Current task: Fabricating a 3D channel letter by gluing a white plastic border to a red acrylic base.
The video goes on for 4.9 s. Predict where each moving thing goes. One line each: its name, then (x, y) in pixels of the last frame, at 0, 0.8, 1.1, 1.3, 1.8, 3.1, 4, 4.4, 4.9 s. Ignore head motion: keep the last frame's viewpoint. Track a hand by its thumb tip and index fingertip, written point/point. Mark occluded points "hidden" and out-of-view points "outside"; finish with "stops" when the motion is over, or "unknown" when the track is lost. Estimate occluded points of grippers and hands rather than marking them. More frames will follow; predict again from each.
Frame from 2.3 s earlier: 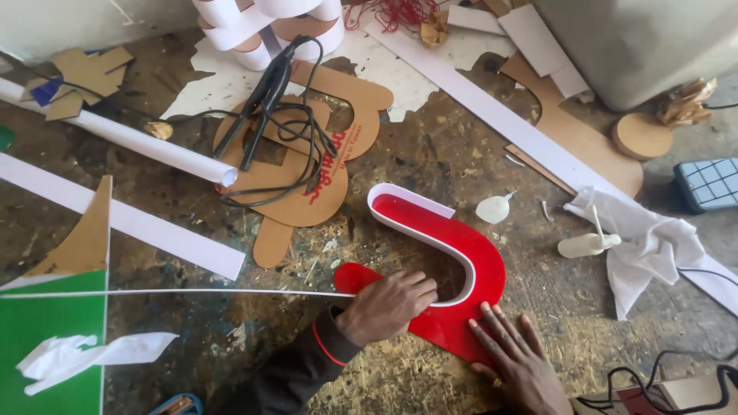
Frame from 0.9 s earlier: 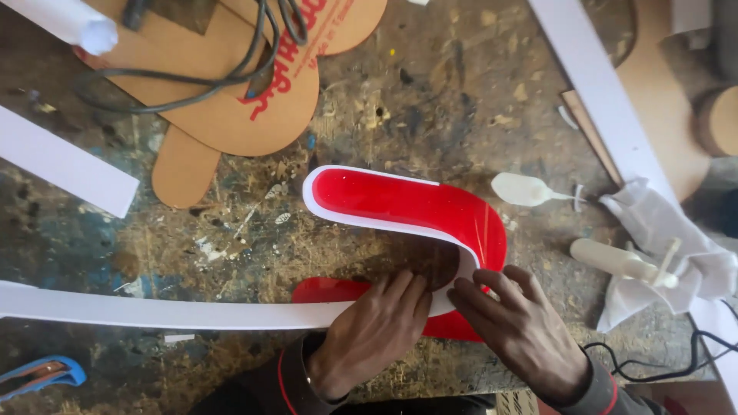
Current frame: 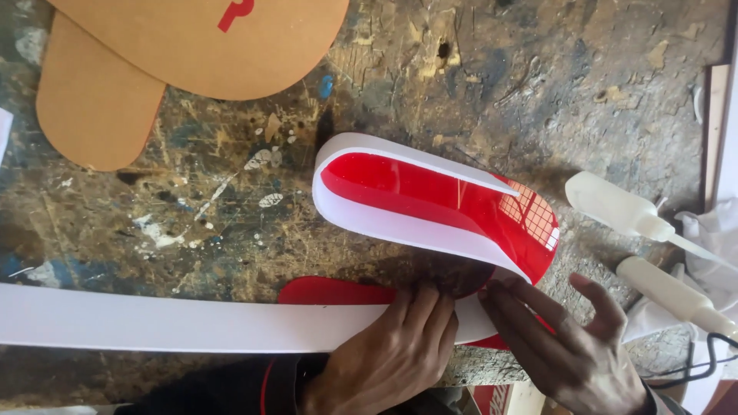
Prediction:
white plastic border strip: (346, 327) (352, 328) (353, 326) (353, 324) (354, 325) (357, 308) (360, 318) (356, 307) (359, 308)
left hand: (450, 331)/(431, 311) (450, 336)/(431, 311) (444, 332)/(425, 316) (450, 334)/(434, 309) (456, 333)/(443, 306) (451, 314)/(427, 307) (416, 318)/(415, 290) (422, 310)/(414, 287) (423, 310)/(409, 295)
right hand: (511, 314)/(485, 294) (508, 303)/(492, 295) (512, 308)/(493, 295) (505, 306)/(490, 295) (497, 309)/(486, 297) (477, 309)/(466, 295) (480, 315)/(459, 296) (474, 314)/(461, 298) (474, 321)/(463, 303)

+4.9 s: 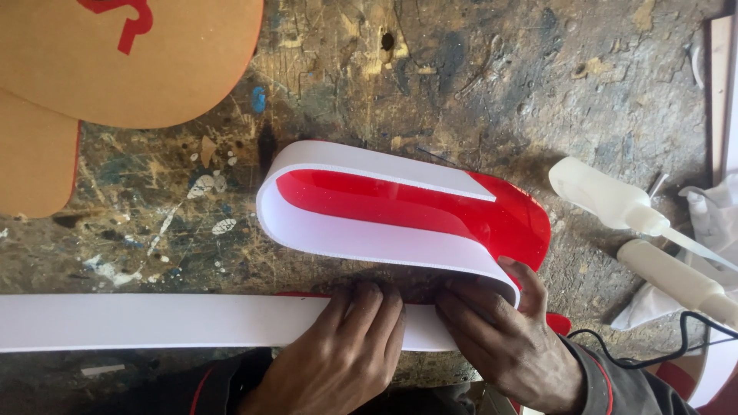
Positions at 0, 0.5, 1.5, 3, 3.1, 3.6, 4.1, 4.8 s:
red acrylic letter: (521, 242) (524, 244) (515, 256) (489, 301) stops
white plastic border strip: (329, 323) (324, 322) (293, 300) (263, 294) (263, 293) (266, 296) (265, 300) (263, 302)
glue bottle with pointed nozzle: (601, 194) (601, 194) (601, 194) (399, 414) (400, 410) (400, 409) (407, 399) (432, 389)
left hand: (392, 323)/(381, 304) (395, 316)/(381, 307) (383, 307)/(372, 305) (357, 294)/(368, 301) (358, 292)/(367, 303) (354, 295)/(369, 303) (359, 299)/(368, 308) (362, 299)/(367, 313)
right hand: (456, 324)/(443, 305) (457, 323)/(441, 306) (442, 333)/(434, 313) outside outside outside outside (435, 405)/(418, 413)

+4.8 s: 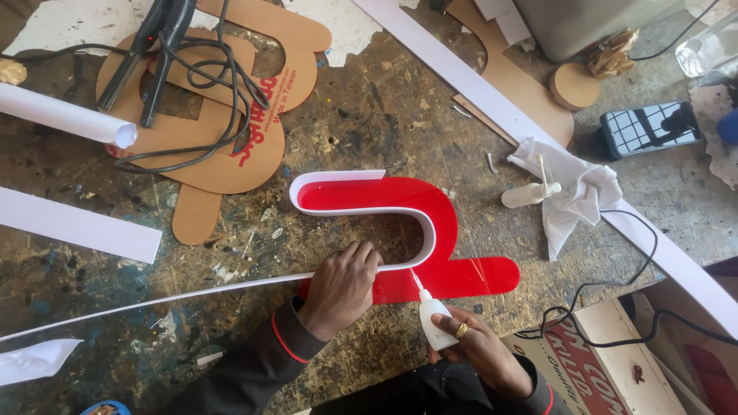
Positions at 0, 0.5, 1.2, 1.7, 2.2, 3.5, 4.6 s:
red acrylic letter: (444, 247) (444, 247) (447, 243) (445, 234) (442, 209) stops
white plastic border strip: (311, 276) (310, 274) (316, 270) (329, 290) (333, 288) stops
glue bottle with pointed nozzle: (436, 320) (464, 303) (456, 167) stops
left hand: (368, 267)/(372, 270) (369, 262)/(372, 269) (369, 260)/(375, 267) (382, 268)/(385, 266) (389, 265)/(386, 262) (385, 259)/(380, 265) (381, 255)/(376, 265)
right hand: (433, 315)/(429, 334) (463, 302)/(447, 304) (431, 283)/(460, 244) (440, 282)/(449, 237) (421, 262)/(412, 252) (418, 264)/(410, 252) (418, 256)/(402, 255)

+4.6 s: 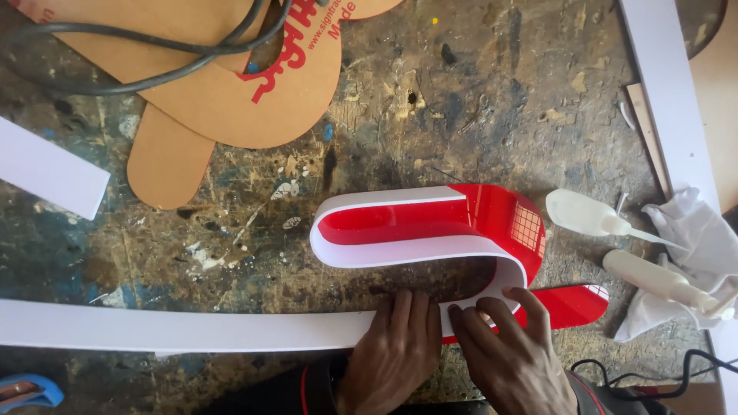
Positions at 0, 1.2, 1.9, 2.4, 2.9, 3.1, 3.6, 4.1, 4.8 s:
red acrylic letter: (528, 256) (525, 250) (524, 249) (525, 250) (526, 252) (526, 252) (531, 278) (545, 285) (522, 304)
white plastic border strip: (360, 330) (376, 326) (369, 330) (370, 329) (370, 330) (366, 330) (361, 326) (363, 343) (353, 327)
glue bottle with pointed nozzle: (583, 214) (583, 214) (583, 214) (583, 214) (583, 214) (583, 214) (583, 214) (583, 214) (446, 390)
left hand: (434, 310)/(419, 312) (357, 317)/(362, 310) (349, 323)/(344, 317) (351, 326)/(346, 315) (349, 327)/(345, 317) (351, 325)/(348, 312) (355, 313)/(347, 326) (351, 330)/(349, 321) (348, 325)/(346, 329)
right hand: (480, 321)/(459, 311) (455, 338)/(453, 303) (471, 325)/(452, 307) (441, 365)/(454, 306) (454, 345)/(454, 306) (467, 335)/(454, 307) (469, 327)/(465, 328) (455, 358)/(476, 336) outside/(445, 382)

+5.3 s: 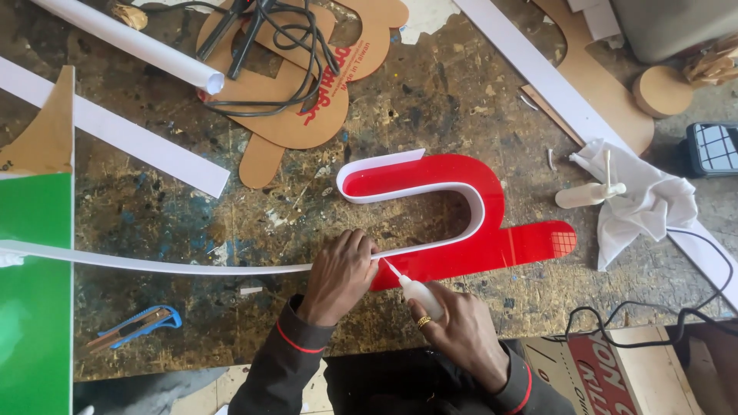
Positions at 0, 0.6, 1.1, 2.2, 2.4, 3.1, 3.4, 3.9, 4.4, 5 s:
glue bottle with pointed nozzle: (422, 299) (422, 297) (428, 295) (490, 288) (496, 285) (524, 289) (515, 168) (518, 157) stops
slim spray bottle with long spout: (586, 195) (586, 195) (586, 195) (586, 195) (586, 195) (586, 195) (586, 195) (583, 191) (437, 318) (448, 308)
right hand: (412, 304)/(418, 300) (411, 301)/(422, 302) (418, 301)/(425, 301) (480, 289)/(480, 295) (486, 286)/(485, 289) (510, 290)/(506, 284) (502, 176)/(511, 172) (571, 192)/(637, 181) (425, 316)/(442, 329) (435, 297)/(465, 320)

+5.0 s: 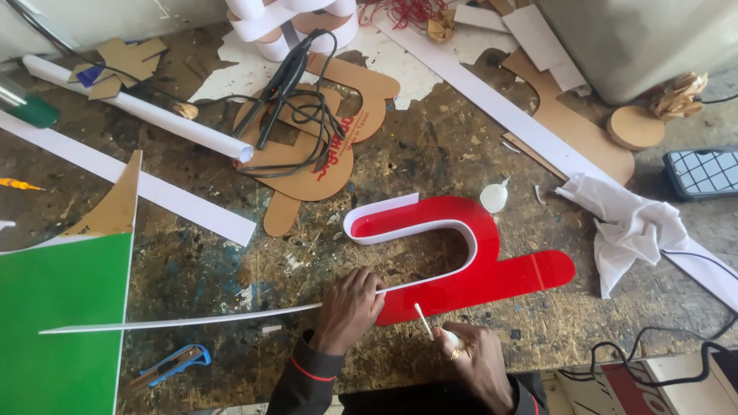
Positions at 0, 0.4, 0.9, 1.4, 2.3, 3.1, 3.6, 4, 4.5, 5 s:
red acrylic letter: (487, 254) (487, 254) (487, 254) (487, 254) (487, 254) (487, 254) (494, 242) (486, 235) stops
white plastic border strip: (381, 292) (379, 291) (381, 291) (378, 291) (377, 290) (393, 283) (398, 282) (393, 282) stops
slim spray bottle with long spout: (450, 340) (440, 337) (483, 325) (503, 296) (531, 201) stops
right hand: (434, 328)/(466, 351) (426, 327)/(444, 354) (471, 310)/(502, 335) (498, 282)/(508, 318) (511, 215)/(539, 199) (486, 294)/(497, 262) (421, 284)/(416, 287) (420, 277)/(417, 287) (421, 276)/(420, 289) (407, 276)/(416, 287)

